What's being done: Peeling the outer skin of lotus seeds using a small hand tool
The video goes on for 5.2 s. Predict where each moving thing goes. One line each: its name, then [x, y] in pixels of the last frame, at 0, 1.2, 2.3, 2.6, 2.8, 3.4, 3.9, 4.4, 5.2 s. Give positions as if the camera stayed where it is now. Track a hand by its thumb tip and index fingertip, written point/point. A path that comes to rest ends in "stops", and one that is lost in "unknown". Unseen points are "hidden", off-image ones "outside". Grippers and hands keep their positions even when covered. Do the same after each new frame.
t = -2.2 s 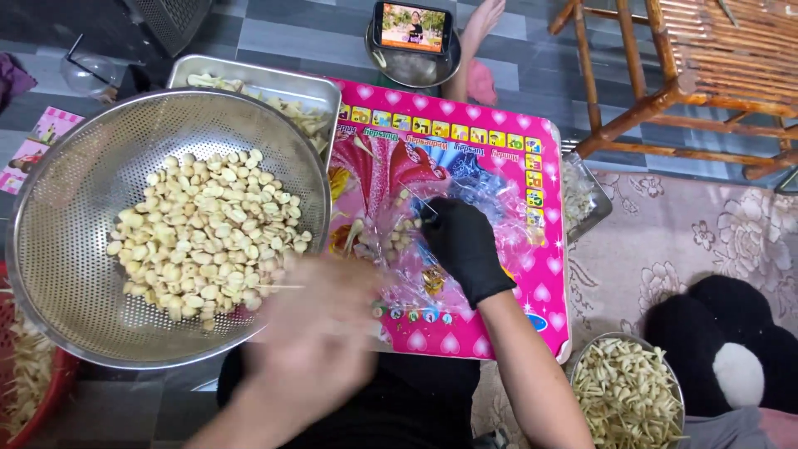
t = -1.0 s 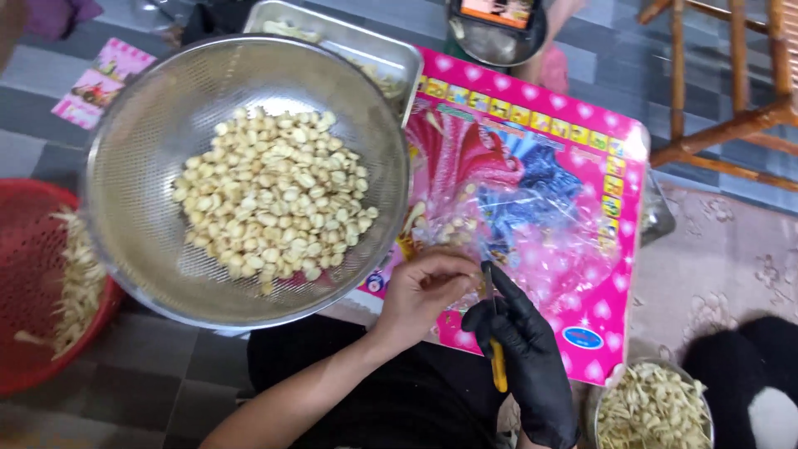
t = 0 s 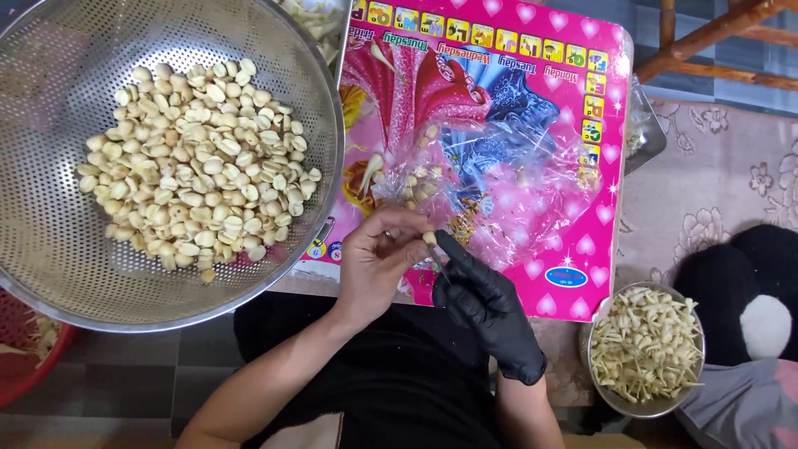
small knife with yellow handle: [451, 282] [473, 308] [454, 310] [457, 311] [457, 313] [462, 309] [467, 306] [472, 289] [472, 284]
pale lotus seed: hidden hidden hidden hidden hidden [406, 291] [416, 248] [421, 255] [427, 264]
left hand: [434, 245]/[428, 219] [428, 241]/[439, 212] [203, 179]/[217, 169] [208, 186]/[219, 188] [221, 194]/[229, 192] [406, 304]/[406, 295] [415, 261]/[419, 249] [420, 269]/[422, 249] [422, 270]/[428, 260]
right hand: [450, 286]/[445, 245] [465, 279]/[460, 232] [477, 271]/[447, 235] [473, 273]/[443, 240] [474, 276]/[442, 243] [460, 335]/[439, 284] [460, 287]/[450, 233] [465, 303]/[444, 265] [485, 311]/[453, 273]

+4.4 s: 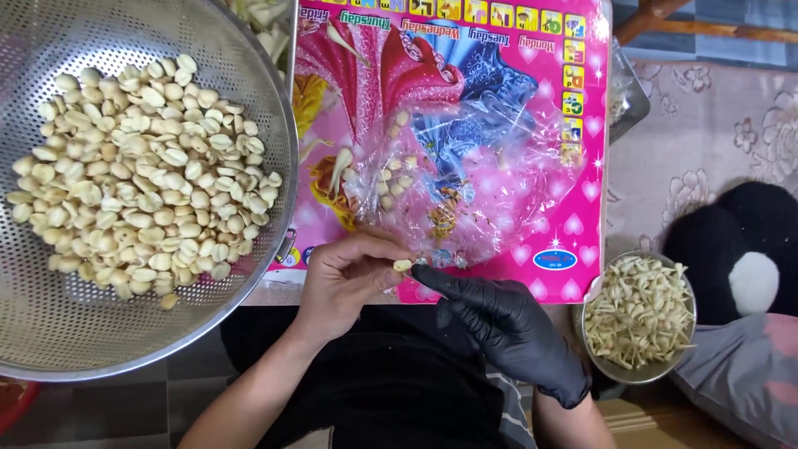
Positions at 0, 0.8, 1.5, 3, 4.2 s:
small knife with yellow handle: [459, 297] [459, 288] [452, 283] [485, 302] hidden
pale lotus seed: [403, 264] [410, 274] [406, 269] [410, 315] [411, 292]
left hand: [403, 278]/[404, 257] [406, 279]/[410, 269] [406, 277]/[406, 263] [389, 270]/[392, 257] [414, 309]/[406, 271]
right hand: [453, 311]/[428, 273] [474, 315]/[439, 280] [470, 309]/[438, 276] [477, 271]/[471, 224] [471, 304]/[444, 261]

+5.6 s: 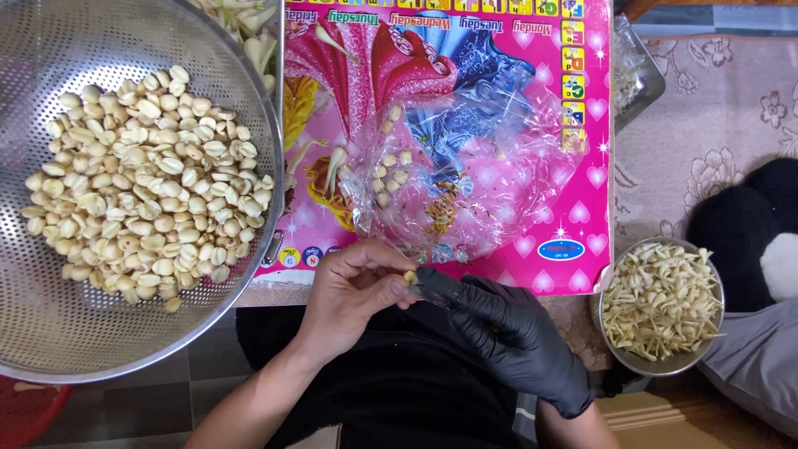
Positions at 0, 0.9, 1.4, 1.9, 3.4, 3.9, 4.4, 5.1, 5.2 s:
small knife with yellow handle: [456, 307] [484, 271] [497, 255] [494, 275] outside outside outside [475, 293] [478, 295]
right hand: [455, 322]/[431, 280] [466, 290]/[456, 241] [494, 246]/[488, 201] [489, 255]/[482, 208] outside outside outside [461, 285]/[447, 232] [467, 293]/[449, 234]

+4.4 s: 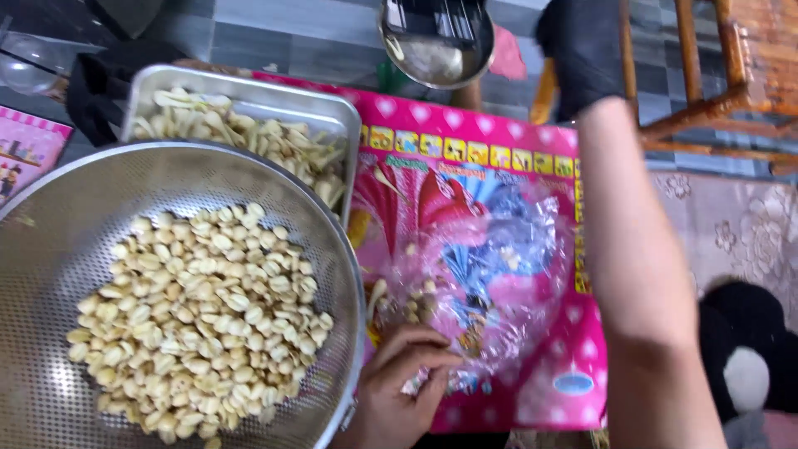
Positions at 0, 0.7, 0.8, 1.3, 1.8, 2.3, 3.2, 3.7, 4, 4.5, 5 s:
small knife with yellow handle: [546, 81] outside outside [502, 446] [506, 438] [496, 427] outside [492, 416] [493, 415] [501, 419] outside
pale lotus seed: hidden [494, 415] [500, 416] [487, 411] [488, 409] [486, 409] [477, 391] [468, 390] [473, 396] [470, 388] [482, 387]
left hand: [453, 372]/[456, 361] [491, 422]/[493, 419] [493, 431]/[496, 425] [488, 421]/[490, 406] [490, 422]/[482, 414] [487, 423]/[480, 411] [473, 398]/[477, 375] [463, 394]/[475, 381] [468, 401]/[479, 389] [464, 394]/[470, 381] [484, 405]/[488, 378]
right hand: [561, 7]/[532, 21] outside/[491, 393] outside/[496, 398] outside/[486, 401] outside/[486, 397] [499, 442]/[481, 396] [519, 427]/[506, 386] [497, 435]/[479, 389] [500, 438]/[482, 394] [499, 436]/[491, 386] [504, 436]/[483, 384]

